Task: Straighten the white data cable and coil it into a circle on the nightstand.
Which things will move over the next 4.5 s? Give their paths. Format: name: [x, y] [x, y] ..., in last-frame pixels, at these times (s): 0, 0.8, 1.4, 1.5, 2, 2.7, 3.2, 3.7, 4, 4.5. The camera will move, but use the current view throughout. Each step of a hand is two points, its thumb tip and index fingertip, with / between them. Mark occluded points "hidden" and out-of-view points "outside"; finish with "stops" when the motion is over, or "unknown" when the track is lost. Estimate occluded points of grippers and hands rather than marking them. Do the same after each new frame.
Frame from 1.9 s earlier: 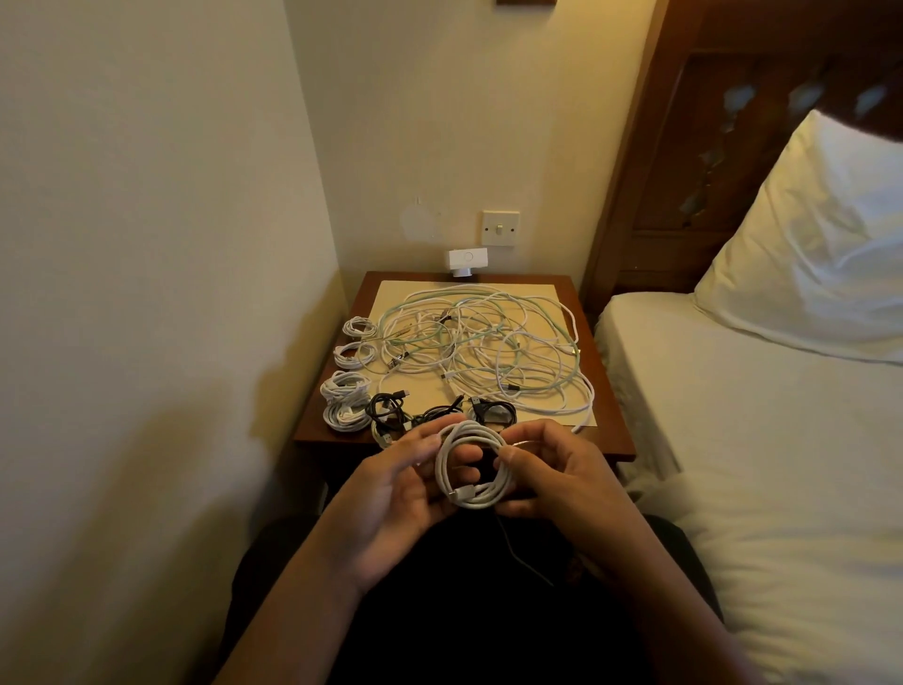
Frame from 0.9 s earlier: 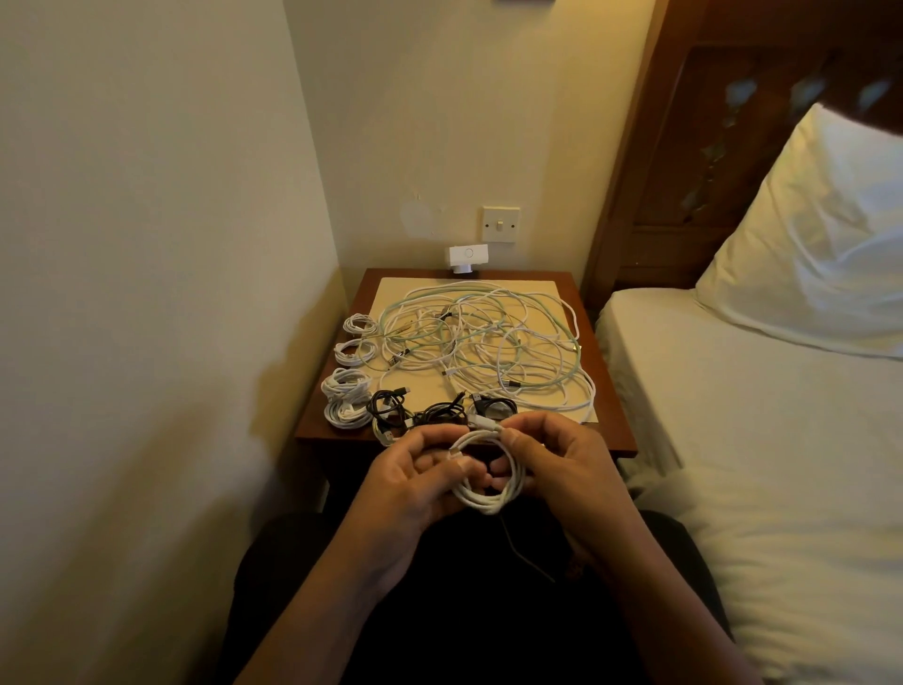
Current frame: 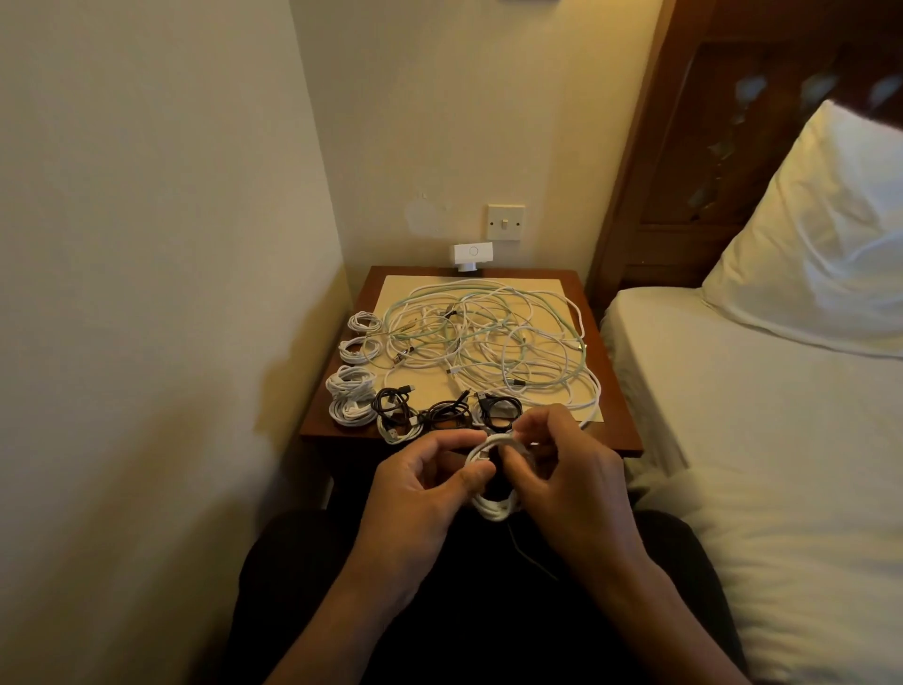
white data cable: [497, 476] [474, 462] [474, 441] [467, 429] [410, 309] [379, 296] stops
white data cable: hidden hidden hidden hidden hidden [525, 328] [531, 194] outside [718, 75] [693, 293]
left hand: [491, 470]/[489, 438] [461, 452]/[469, 426] [464, 439]/[466, 413] [459, 430]/[460, 402] [393, 309]/[395, 296] [371, 289]/[364, 300] [493, 167]/[497, 189] outside/[516, 8] outside [462, 110]/[462, 141]
right hand: [502, 453]/[510, 431] [501, 448]/[496, 424] [483, 431]/[485, 415] [478, 417]/[483, 406] [505, 343]/[502, 329] [531, 322]/[521, 319] [556, 166]/[548, 157] outside [806, 130]/[782, 156] [759, 348]/[750, 347]

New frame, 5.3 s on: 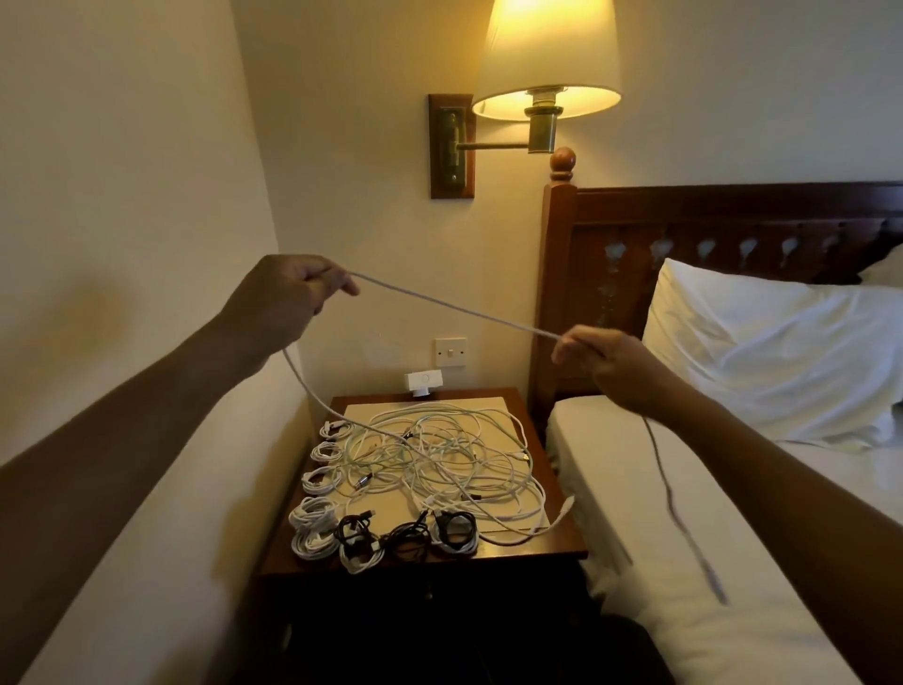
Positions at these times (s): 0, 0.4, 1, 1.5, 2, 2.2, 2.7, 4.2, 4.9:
white data cable: [451, 306] [424, 355] [469, 407] [473, 419] [489, 448] [459, 427] [453, 421] [447, 423] [436, 442]
left hand: [340, 271]/[356, 292] [307, 291]/[294, 308] [420, 410]/[417, 426] [472, 410]/[458, 426] [403, 391]/[394, 425] [455, 402]/[446, 429] [363, 374]/[375, 395] [411, 435]/[444, 466] [415, 433]/[422, 450]
right hand: [567, 345]/[554, 361] [632, 472]/[631, 494] [542, 384]/[534, 407] [478, 427]/[468, 443] [538, 468]/[526, 460] [449, 441]/[438, 441] [493, 437]/[482, 452] [451, 386]/[451, 395] [445, 431]/[441, 431]

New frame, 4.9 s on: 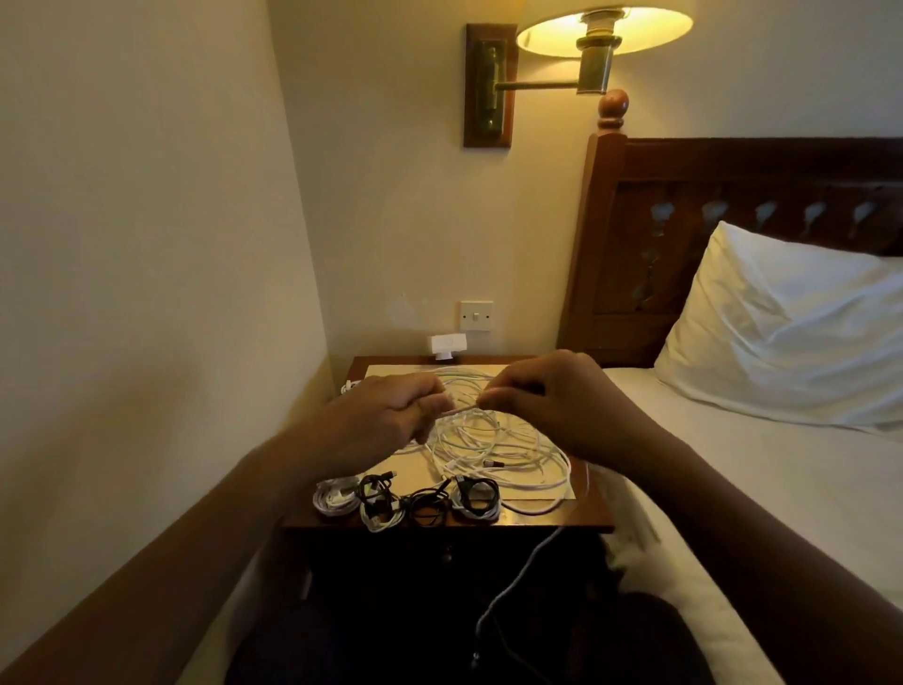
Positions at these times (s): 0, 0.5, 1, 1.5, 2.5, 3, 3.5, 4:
white data cable: [468, 408] [454, 380] [453, 403] [435, 439] [423, 521] [442, 595] [408, 530] [379, 528]
left hand: [446, 397]/[452, 416] [321, 354]/[301, 375] [334, 357]/[323, 390] [415, 398]/[419, 428] [410, 476]/[436, 476] [446, 553]/[461, 611] [394, 483]/[401, 513] [370, 484]/[373, 513]
right hand: [480, 397]/[474, 397] [586, 404]/[571, 410] [610, 487]/[595, 453] [480, 488]/[459, 497] [432, 611]/[414, 609] [480, 557]/[473, 557] [464, 611]/[439, 592] [500, 598]/[476, 588]

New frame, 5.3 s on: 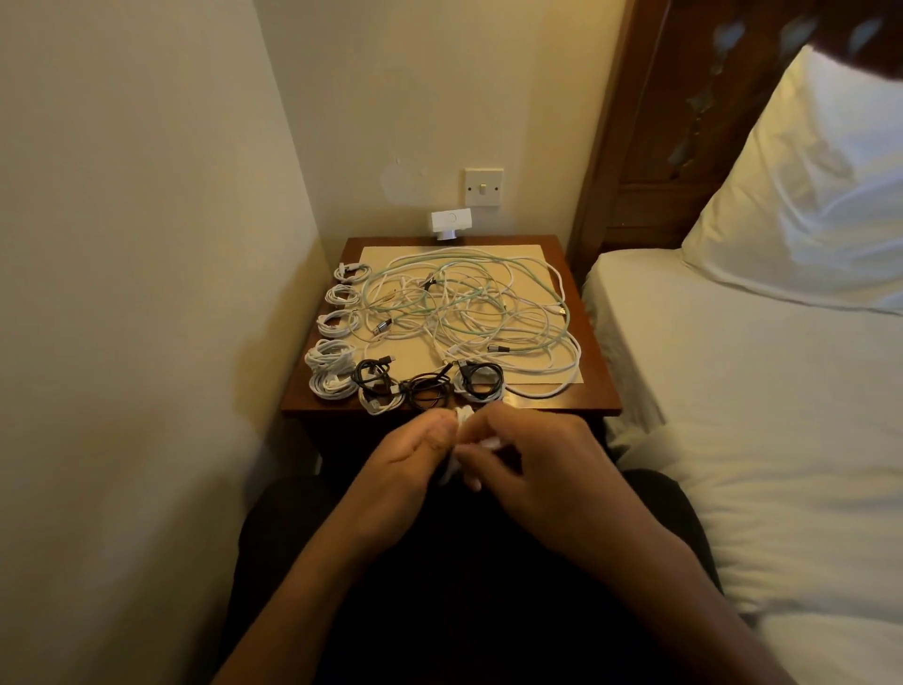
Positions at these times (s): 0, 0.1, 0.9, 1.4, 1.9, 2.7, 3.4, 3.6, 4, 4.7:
white data cable: [457, 441] [463, 463] [462, 502] [469, 459] [465, 469] [461, 464] [457, 466] [456, 469] [450, 428] [433, 344]
left hand: [457, 420]/[479, 438] [463, 423]/[485, 471] [471, 484]/[486, 473] [452, 440]/[482, 415] [444, 450]/[459, 398] [451, 454]/[470, 443] [449, 468]/[457, 431] [451, 442]/[455, 432] [427, 427]/[430, 401] [421, 339]/[426, 331]
right hand: [455, 452]/[449, 441] [462, 446]/[470, 424] [496, 433]/[503, 432] [482, 451]/[470, 440] [500, 453]/[465, 444] [486, 438]/[472, 433] [496, 456]/[471, 425] [480, 449]/[467, 434] [479, 397]/[466, 396] [457, 336]/[444, 318]

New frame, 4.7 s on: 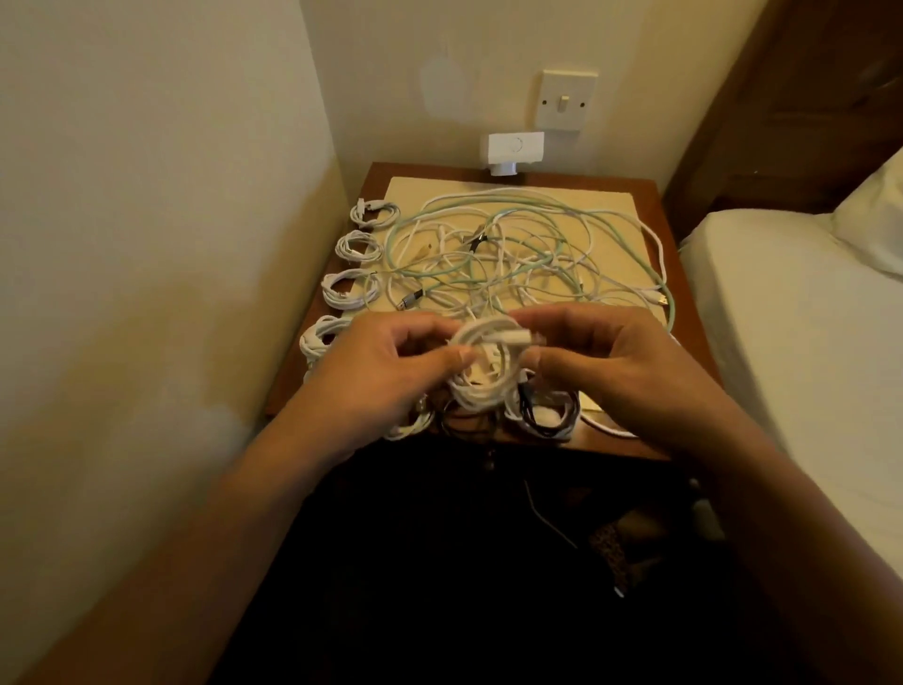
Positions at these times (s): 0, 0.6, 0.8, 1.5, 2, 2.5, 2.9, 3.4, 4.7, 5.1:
white data cable: [487, 363] [405, 169] [404, 179] [395, 181] stops
white data cable: hidden [503, 263] [512, 256] outside hidden hidden hidden outside [784, 279] [567, 379]
left hand: [469, 353]/[478, 340] [402, 162]/[395, 163] [405, 171]/[376, 177] outside unknown
right hand: [528, 355]/[509, 321] [488, 234]/[500, 251] [503, 223]/[508, 236] outside unknown

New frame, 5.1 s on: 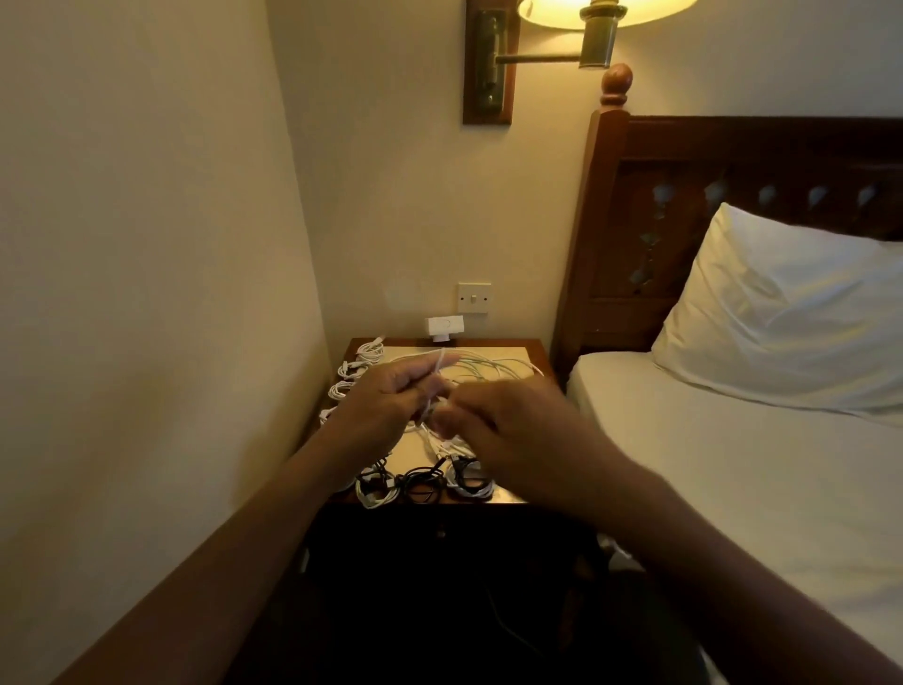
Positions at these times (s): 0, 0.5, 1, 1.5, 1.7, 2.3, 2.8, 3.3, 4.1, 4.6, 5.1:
white data cable: [435, 395] [454, 393] [442, 393] [419, 362] [431, 387] [425, 397] [453, 417] [456, 390] [433, 416] [457, 440] [455, 464]
left hand: [433, 377]/[456, 359] [432, 359]/[469, 378] [444, 375]/[465, 377] [399, 313]/[438, 315] [432, 366]/[453, 374] [318, 353]/[306, 389] [394, 391]/[360, 434] [432, 349]/[449, 367] [418, 411]/[427, 446] [434, 401]/[450, 430] [441, 429]/[459, 458]
right hand: [440, 407]/[440, 434] [492, 369]/[481, 387] [447, 423]/[452, 442] [447, 429]/[434, 439] [425, 420]/[425, 434] [534, 421]/[513, 433] [586, 431]/[579, 431] [485, 417]/[459, 415] [521, 371]/[509, 367] [486, 419]/[479, 418] [459, 454]/[442, 455]

